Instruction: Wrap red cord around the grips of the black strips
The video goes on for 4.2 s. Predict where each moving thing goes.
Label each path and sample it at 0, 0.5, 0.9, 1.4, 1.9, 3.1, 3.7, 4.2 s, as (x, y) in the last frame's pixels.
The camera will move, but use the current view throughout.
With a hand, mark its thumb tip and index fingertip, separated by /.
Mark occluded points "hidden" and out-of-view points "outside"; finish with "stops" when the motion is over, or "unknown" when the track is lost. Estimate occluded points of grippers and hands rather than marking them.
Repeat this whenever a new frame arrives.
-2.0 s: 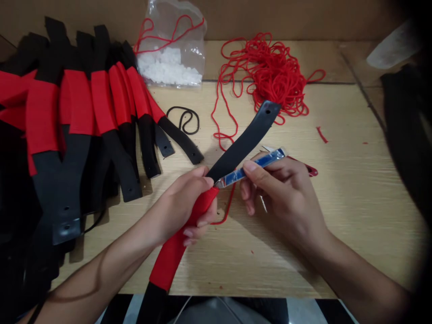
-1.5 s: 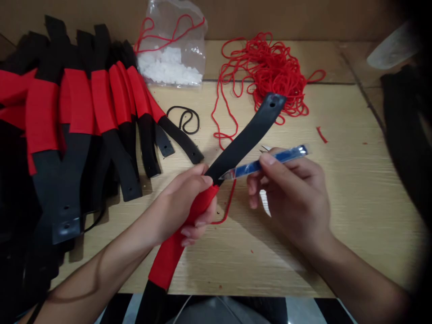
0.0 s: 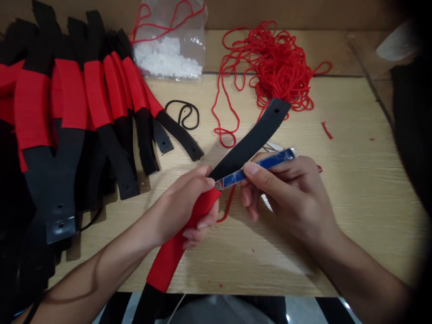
flat blue tool: (257, 169) (252, 166) (251, 166) (253, 165) (243, 175) (246, 168) (241, 176) (246, 171)
left hand: (218, 181)/(220, 176) (211, 173)/(213, 191) (210, 175)/(216, 181) (211, 175)/(216, 183) (211, 178)/(211, 186) (212, 178)/(210, 190) (209, 176)/(214, 185) (214, 176)/(222, 183)
right hand: (241, 164)/(245, 196) (249, 155)/(248, 172) (250, 150)/(253, 181) (253, 148)/(254, 181) (238, 163)/(237, 198) (244, 153)/(248, 193) (236, 165)/(239, 202) (242, 157)/(245, 193)

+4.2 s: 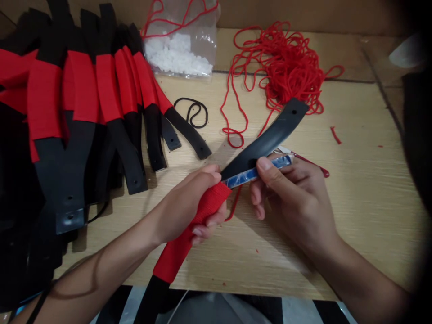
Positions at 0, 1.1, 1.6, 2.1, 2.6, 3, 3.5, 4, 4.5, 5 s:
black strip with red-wrapped grip: (197, 216) (197, 216) (198, 216) (200, 221) (197, 220) (198, 221) (198, 220) (198, 223) stops
flat blue tool: (259, 172) (255, 174) (262, 172) (255, 180) (261, 173) (250, 177) (249, 179) (274, 165) (269, 175) (270, 181)
left hand: (224, 176)/(231, 183) (221, 177)/(222, 185) (221, 176)/(215, 196) (221, 181)/(223, 190) (222, 178)/(218, 201) (220, 179)/(223, 190) (222, 178)/(227, 190) (223, 177)/(223, 187) (220, 178)/(229, 183) (221, 174)/(226, 204)
right hand: (255, 158)/(256, 193) (251, 164)/(251, 201) (261, 156)/(258, 193) (251, 163)/(249, 203) (257, 156)/(259, 196) (242, 165)/(252, 211) (241, 166)/(247, 212) (269, 147)/(273, 183) (259, 155)/(257, 200) (255, 161)/(252, 207)

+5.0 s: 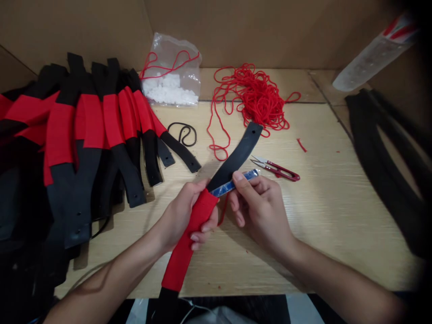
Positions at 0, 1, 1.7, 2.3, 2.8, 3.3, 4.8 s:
black strip with red-wrapped grip: (192, 229) (193, 218) (188, 214) (184, 213) (181, 209) (173, 203) (227, 165)
flat blue tool: (235, 184) (242, 173) (287, 137) (264, 141) (268, 150) stops
left hand: (208, 183)/(214, 208) (216, 181)/(215, 188) (208, 170)/(202, 182) (201, 167)/(192, 180) (194, 156)/(191, 176) (168, 147)/(183, 181) (206, 234)/(228, 160)
right hand: (230, 171)/(233, 208) (244, 158)/(250, 181) (274, 132)/(266, 134) (256, 151)/(254, 148) (210, 189)/(215, 205) (172, 280)/(182, 254) (196, 227)/(186, 201)

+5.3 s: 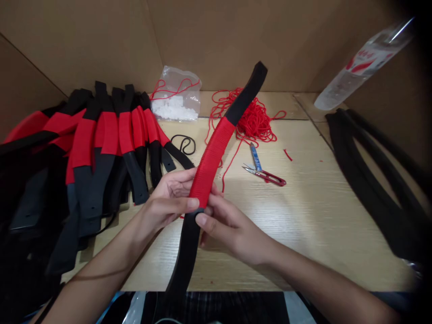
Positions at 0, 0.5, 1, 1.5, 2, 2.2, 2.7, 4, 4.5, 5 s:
black strip with red-wrapped grip: (211, 162) (195, 168) (190, 175) (187, 167) (176, 167) (182, 169) (183, 171) (181, 174) (183, 178) (180, 182)
left hand: (199, 205)/(215, 183) (188, 169)/(205, 176) (178, 165)/(202, 178) (180, 168)/(196, 164) (193, 167)/(181, 157) (195, 174)/(188, 155) (198, 179)/(191, 159) (197, 168)/(188, 164) (173, 157)/(184, 167) (165, 153)/(178, 175)
right hand: (193, 217)/(179, 206) (186, 229)/(190, 227) (178, 238)/(188, 237) (186, 221)/(187, 228) (193, 194)/(187, 211) (196, 191)/(189, 216) (196, 192)/(191, 222) (191, 200)/(189, 228) (190, 201)/(187, 230) (189, 203)/(188, 231)

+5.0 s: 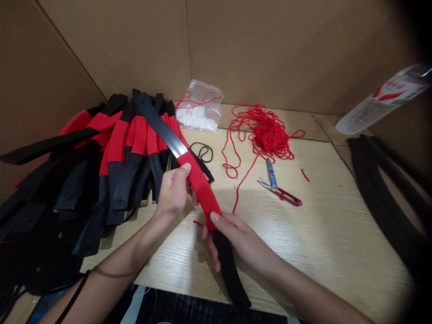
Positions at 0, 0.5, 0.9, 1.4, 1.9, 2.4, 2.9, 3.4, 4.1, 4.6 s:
black strip with red-wrapped grip: (202, 188) (201, 190) (208, 179) (223, 180) (165, 118) (131, 134) (128, 134) (139, 139) (130, 130) (130, 130)
flat blue tool: (271, 174) (271, 174) (271, 174) (271, 174) (271, 174) (271, 174) (271, 174) (271, 174) (280, 171) (311, 172)
left hand: (191, 159)/(200, 181) (188, 158)/(192, 183) (226, 191)/(217, 169) (243, 176)/(230, 173) (182, 111)/(177, 113) (151, 123)/(140, 117) (151, 129)/(140, 118) (169, 135)/(159, 125) (243, 205)/(238, 200) (229, 182)/(229, 189)
right hand: (208, 209)/(203, 236) (207, 209)/(204, 236) (218, 199)/(209, 223) (223, 193)/(211, 223) (226, 195)/(209, 215) (213, 202)/(203, 229) (208, 207)/(203, 237) (205, 213)/(203, 237) (269, 171)/(273, 172) (296, 169)/(302, 163)

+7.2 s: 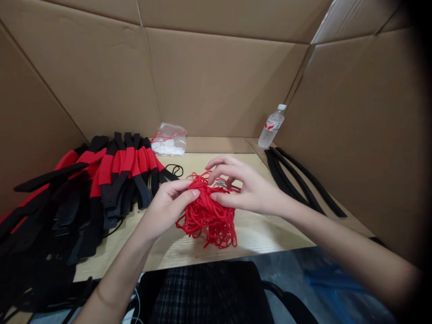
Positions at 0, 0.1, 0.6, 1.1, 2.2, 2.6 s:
tangled bundle of red cord: (208, 212) (208, 211) (210, 214) (213, 213) (218, 207) (210, 217)
left hand: (202, 191)/(210, 193) (202, 190)/(209, 193) (212, 188)/(210, 193) (200, 189)/(196, 199) (193, 193)/(194, 199) (181, 198)/(181, 203)
right hand: (214, 195)/(215, 190) (214, 195)/(216, 191) (212, 191)/(212, 195) (218, 191)/(219, 190) (264, 160)/(265, 129) (281, 148)/(271, 142)

